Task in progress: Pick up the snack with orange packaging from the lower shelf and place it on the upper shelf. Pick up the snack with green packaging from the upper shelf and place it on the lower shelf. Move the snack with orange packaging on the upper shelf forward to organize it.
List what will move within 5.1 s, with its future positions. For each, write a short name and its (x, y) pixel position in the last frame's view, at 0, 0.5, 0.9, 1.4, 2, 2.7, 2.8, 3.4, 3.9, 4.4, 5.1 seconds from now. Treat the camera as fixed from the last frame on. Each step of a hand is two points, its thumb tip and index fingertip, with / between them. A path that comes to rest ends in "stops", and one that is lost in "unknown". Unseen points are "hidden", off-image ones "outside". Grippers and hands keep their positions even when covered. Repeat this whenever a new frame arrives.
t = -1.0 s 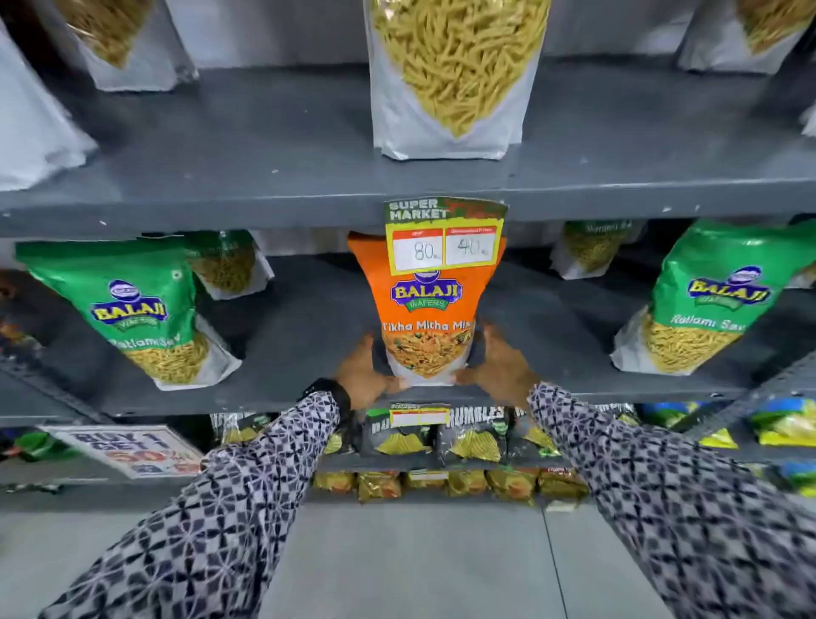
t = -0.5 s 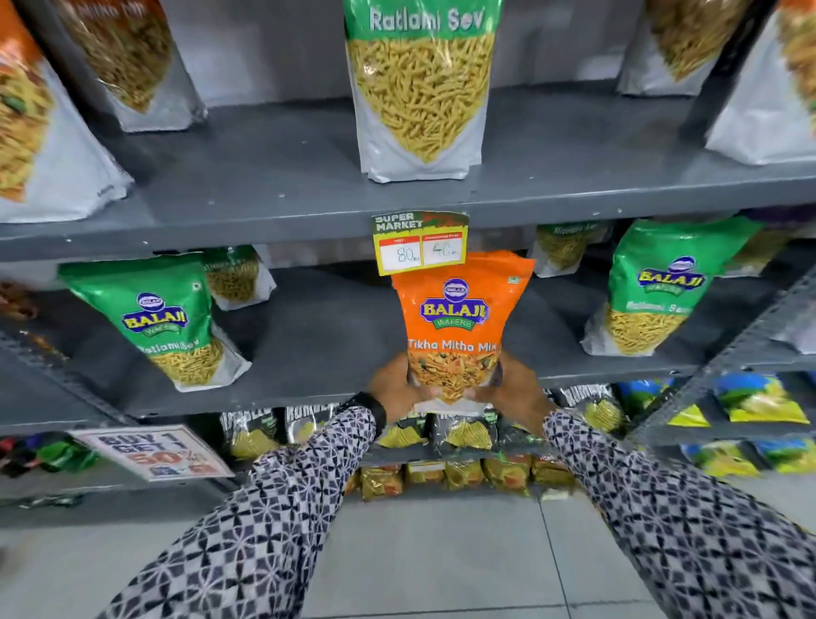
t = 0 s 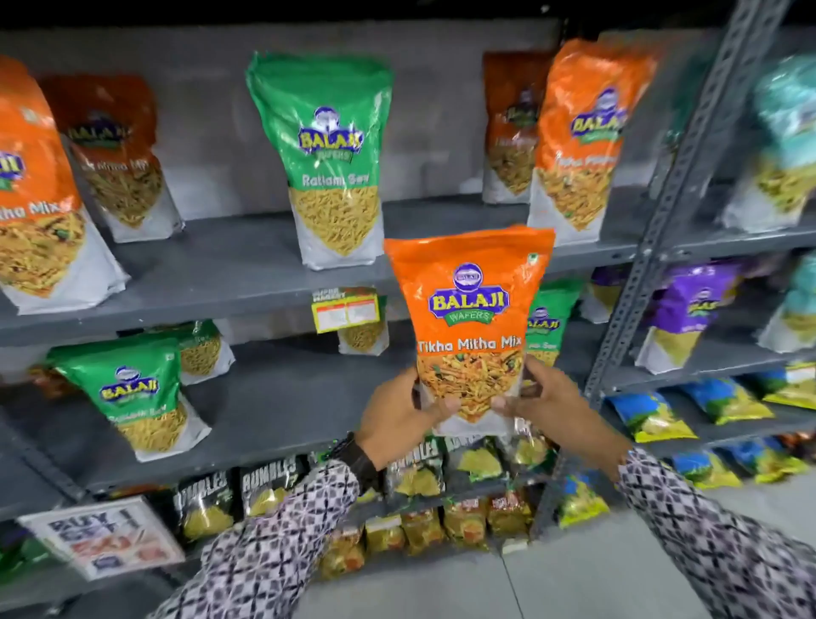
orange Balaji Tikha Mitha Mix pouch: (469, 327) (456, 151) (453, 167) (452, 162) (452, 162) (452, 162) (452, 162) (452, 162) (452, 162) (452, 162) (402, 168)
green Balaji Ratlami Sev pouch: (329, 160) (329, 160) (329, 160) (329, 160) (324, 167) (338, 330) (344, 358) (348, 364) stops
left hand: (463, 399)/(448, 375) (440, 213)/(422, 192) (440, 216)/(421, 197) (353, 196)/(352, 187) (313, 225)/(293, 197) (323, 388)/(305, 347) (329, 410)/(317, 373) (337, 402)/(323, 377) (324, 376)/(322, 366) (418, 236)/(404, 211) (392, 228)/(374, 197)
right hand: (490, 400)/(494, 366) (466, 222)/(477, 199) (463, 223)/(478, 209) (421, 214)/(433, 197) (346, 236)/(364, 207) (354, 398)/(371, 357) (355, 417)/(374, 381) (364, 400)/(374, 369) (386, 378)/(388, 353) (468, 238)/(480, 210) (423, 239)/(442, 205)

